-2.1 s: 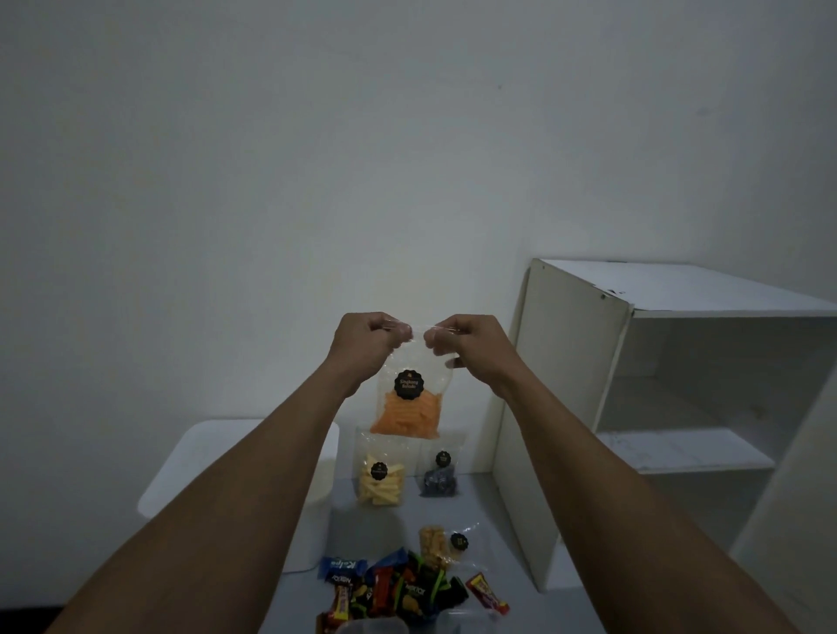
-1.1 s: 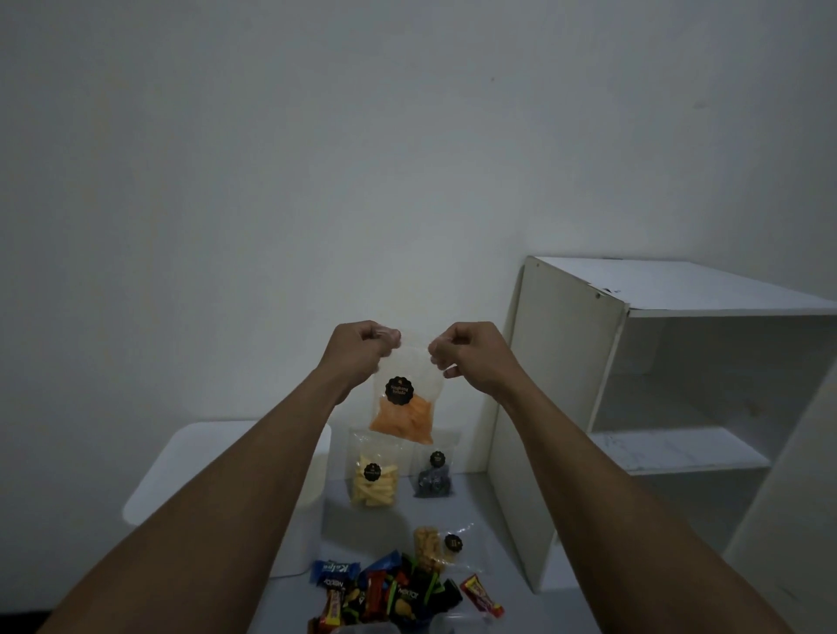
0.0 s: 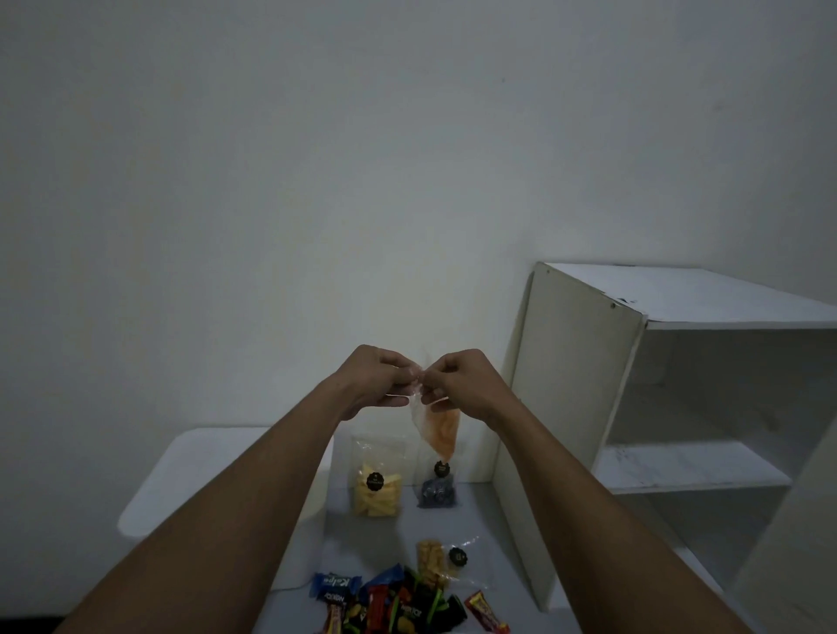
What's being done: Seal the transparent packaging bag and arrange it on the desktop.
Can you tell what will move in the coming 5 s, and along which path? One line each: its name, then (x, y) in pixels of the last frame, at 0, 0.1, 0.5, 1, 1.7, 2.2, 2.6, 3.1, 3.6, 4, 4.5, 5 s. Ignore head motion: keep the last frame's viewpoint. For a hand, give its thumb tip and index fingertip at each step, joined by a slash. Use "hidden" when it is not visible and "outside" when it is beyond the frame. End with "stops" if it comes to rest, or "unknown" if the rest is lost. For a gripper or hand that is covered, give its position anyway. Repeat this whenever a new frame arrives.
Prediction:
clear bag of orange snacks: (435, 413) (421, 414) (417, 420) (392, 426) (382, 501) stops
clear bag of golden-brown snacks: (451, 561) (451, 561) (451, 561) (451, 561) (451, 561) (451, 561) (452, 546) (457, 546) (452, 511) (444, 469) (446, 438) (452, 423)
left hand: (412, 373)/(417, 376) (411, 374)/(415, 378) (408, 379)/(413, 379) (399, 382)/(391, 388) (366, 483)/(369, 489) (377, 498)/(354, 492) (444, 532)/(437, 519) (439, 534)/(443, 537) (435, 514)/(437, 505) (434, 451)/(427, 451) (442, 384)/(439, 384) (435, 358)/(430, 359)
right hand: (423, 375)/(425, 387) (427, 378)/(425, 388) (428, 377)/(421, 385) (427, 404)/(416, 411) (402, 476)/(396, 484) (412, 491)/(414, 479) (459, 541)/(463, 519) (476, 556)/(491, 537) (468, 507)/(479, 494) (458, 455)/(463, 446) (463, 382)/(462, 385) (466, 362)/(464, 363)

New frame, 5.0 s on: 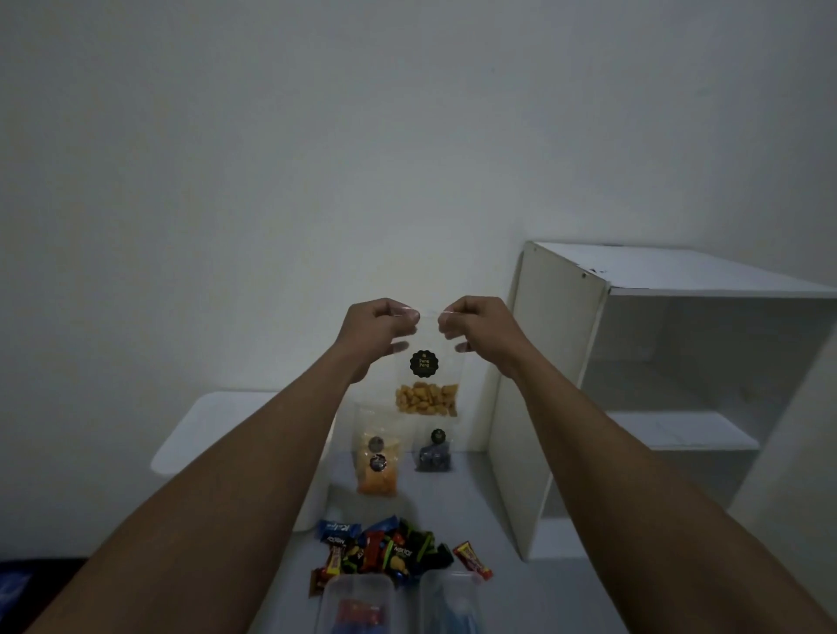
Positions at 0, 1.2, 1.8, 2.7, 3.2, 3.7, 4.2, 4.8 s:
clear bag of golden-brown snacks: (425, 365) (404, 351) (408, 345) (405, 340) (401, 334) (408, 344) (417, 357) (407, 373)
left hand: (418, 316)/(413, 318) (402, 304)/(400, 307) (415, 302)/(413, 304) (411, 298)/(411, 301) (397, 295)/(395, 301) (406, 302)/(402, 314) (421, 323)/(416, 329) (407, 343)/(411, 343)
right hand: (445, 320)/(443, 322) (423, 306)/(425, 310) (446, 309)/(445, 315) (433, 307)/(432, 304) (427, 305)/(427, 311) (421, 314)/(419, 321) (432, 331)/(428, 338) (428, 347)/(423, 356)

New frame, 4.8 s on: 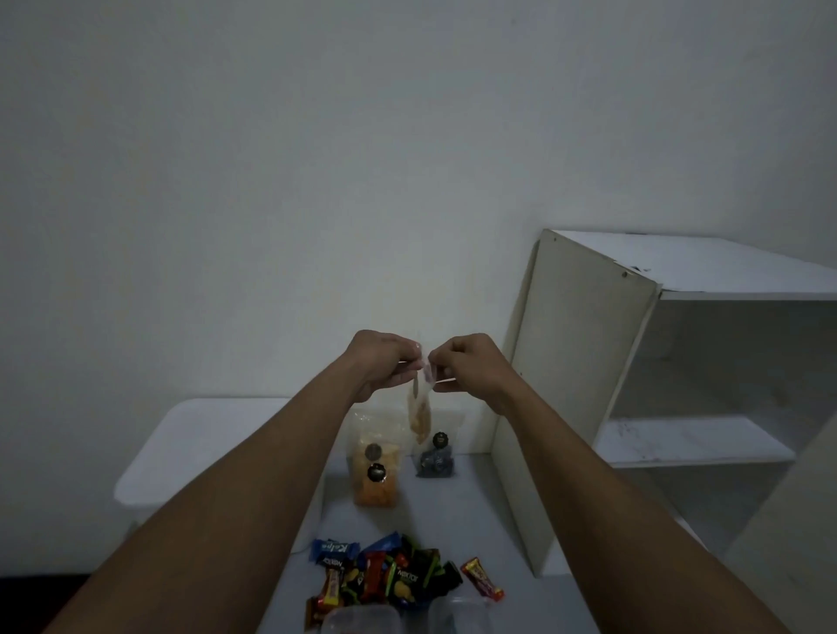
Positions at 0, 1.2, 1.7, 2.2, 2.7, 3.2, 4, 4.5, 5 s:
clear bag of golden-brown snacks: (420, 397) (439, 383) (429, 350) (423, 340) (438, 339) (433, 338) (422, 334) (411, 326) (427, 333)
left hand: (415, 355)/(419, 354) (439, 338)/(436, 340) (421, 306)/(418, 310) (409, 291)/(409, 298) (429, 288)/(426, 293) (430, 291)/(430, 293) (410, 283)/(408, 287) (407, 276)/(409, 280) (431, 284)/(433, 288)
right hand: (440, 359)/(433, 370) (455, 343)/(455, 349) (461, 314)/(461, 319) (466, 303)/(463, 308) (456, 298)/(457, 304) (447, 294)/(446, 299) (438, 285)/(437, 292) (456, 286)/(455, 291) (453, 285)/(451, 290)

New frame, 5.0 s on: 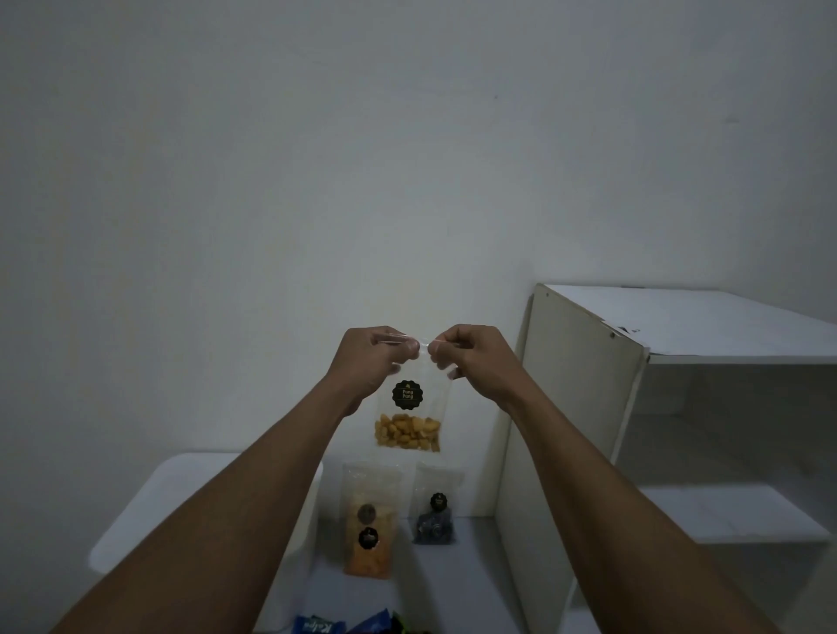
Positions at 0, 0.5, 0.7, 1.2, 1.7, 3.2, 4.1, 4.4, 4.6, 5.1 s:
clear bag of golden-brown snacks: (409, 395) (409, 399) (416, 398) (415, 410) (416, 416) (397, 421) (420, 438) (425, 453) (432, 459) (442, 508)
left hand: (414, 345)/(416, 349) (406, 340)/(409, 350) (409, 336)/(410, 351) (410, 333)/(384, 348) (419, 361)/(415, 369) (402, 379)/(401, 369) (417, 393)/(417, 395) (432, 414)/(431, 413) (436, 424)/(433, 424) (433, 518)/(440, 515)
right hand: (436, 345)/(434, 351) (438, 350)/(435, 356) (442, 348)/(439, 354) (439, 363)/(442, 367) (430, 370)/(432, 370) (423, 383)/(412, 390) (446, 412)/(429, 409) (438, 447)/(436, 448) (430, 469)/(431, 459) (462, 493)/(452, 493)

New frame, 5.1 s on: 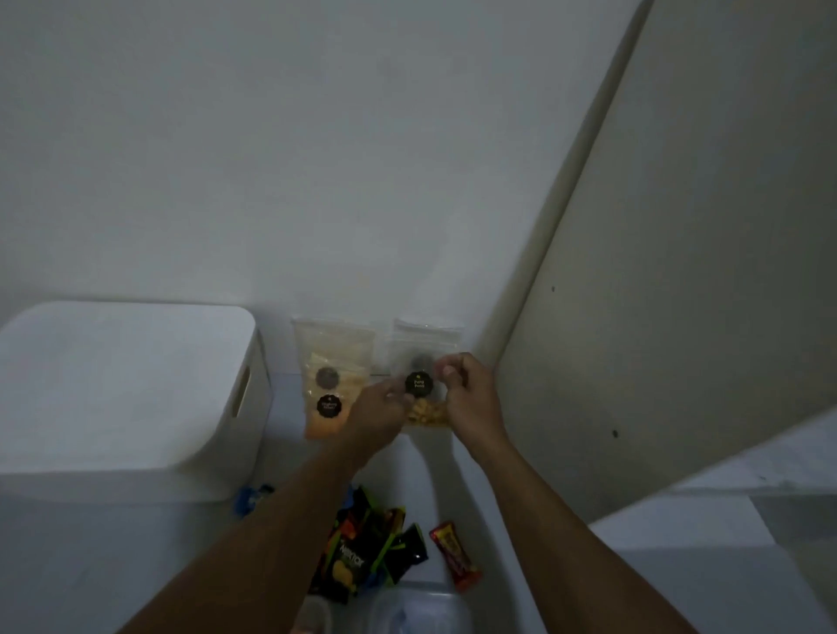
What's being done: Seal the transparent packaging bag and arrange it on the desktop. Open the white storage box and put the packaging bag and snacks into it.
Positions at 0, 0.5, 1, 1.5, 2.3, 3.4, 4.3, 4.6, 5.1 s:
clear bag of golden-brown snacks: (422, 387) (423, 395) (423, 395) (425, 393) (385, 408) stops
white storage box lid: (115, 383) (115, 383) (115, 383) (115, 383) (115, 383) (161, 379) (91, 345) (18, 411) outside
left hand: (408, 399)/(417, 397) (402, 400)/(407, 399) (399, 397)/(405, 393) (402, 407)/(413, 407) (174, 337)/(140, 309) (30, 388)/(2, 373) outside outside outside
right hand: (452, 370)/(436, 370) (446, 391)/(451, 379) (448, 390)/(447, 381) (448, 394)/(465, 367) (259, 320)/(309, 315) (147, 385)/(245, 365) (89, 353)/(163, 332) (13, 429)/(103, 401) outside/(60, 562)

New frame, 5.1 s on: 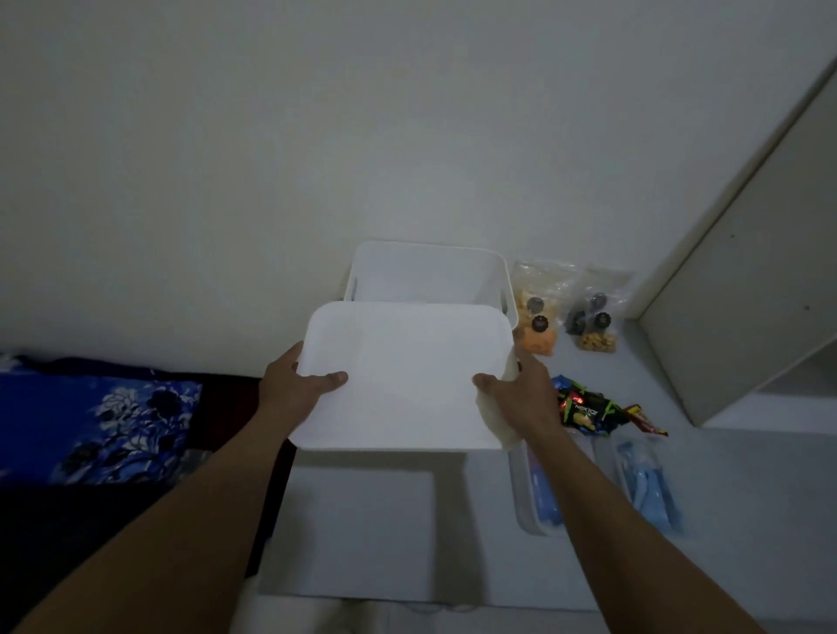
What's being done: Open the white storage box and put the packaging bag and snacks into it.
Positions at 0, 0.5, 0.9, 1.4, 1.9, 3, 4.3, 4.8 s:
clear bag of orange snacks: (540, 323) (540, 323) (540, 323) (540, 323) (540, 323) (552, 323) (567, 266) (479, 215)
clear bag of golden-brown snacks: (600, 322) (600, 322) (600, 322) (600, 322) (600, 322) (606, 318) (634, 264) (562, 213)
white storage box lid: (407, 375) (401, 445) (401, 472) (395, 472) (393, 446) stops
left hand: (349, 376)/(329, 350) (352, 438)/(325, 406) (356, 460)/(317, 432) (349, 457)/(311, 424) (437, 357)/(416, 333) (563, 312)/(545, 297) (570, 228)/(580, 228) (481, 171)/(498, 163)
right hand: (479, 374)/(502, 354) (468, 447)/(497, 426) (462, 463)/(490, 439) (458, 466)/(478, 447) (512, 399)/(530, 401) (614, 304)/(628, 291) (659, 243)/(641, 221) (591, 187)/(566, 163)

